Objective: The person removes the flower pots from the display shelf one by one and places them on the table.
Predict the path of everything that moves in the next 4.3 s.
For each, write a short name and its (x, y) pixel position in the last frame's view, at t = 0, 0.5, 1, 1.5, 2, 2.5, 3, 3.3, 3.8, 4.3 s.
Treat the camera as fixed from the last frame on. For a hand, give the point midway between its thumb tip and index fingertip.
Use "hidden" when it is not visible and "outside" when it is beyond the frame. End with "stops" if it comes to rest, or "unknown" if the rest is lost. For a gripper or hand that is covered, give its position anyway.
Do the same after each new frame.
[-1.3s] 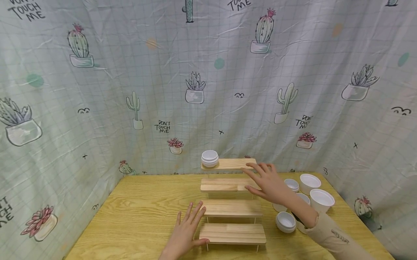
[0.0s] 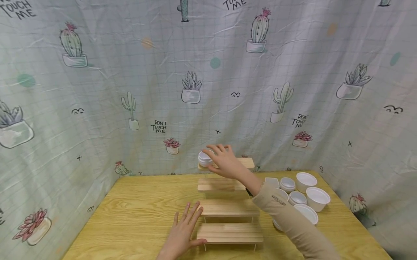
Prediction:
small round white flower pot: (206, 159) (206, 159) (206, 159) (206, 160) (208, 161) (213, 163) (221, 167) (229, 169) (244, 176) (263, 188)
right hand: (202, 158) (196, 159) (196, 160) (197, 161) (200, 163) (205, 166) (213, 170) (221, 173) (235, 180) (253, 191)

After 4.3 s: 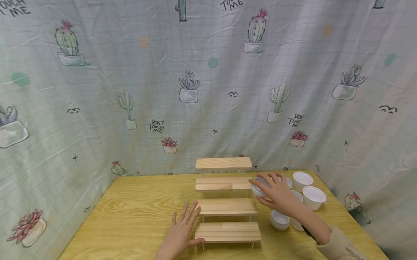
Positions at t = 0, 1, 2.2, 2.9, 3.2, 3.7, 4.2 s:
small round white flower pot: (260, 187) (307, 207) (327, 213) (324, 217) stops
right hand: (250, 190) (297, 209) (320, 214) (318, 220) stops

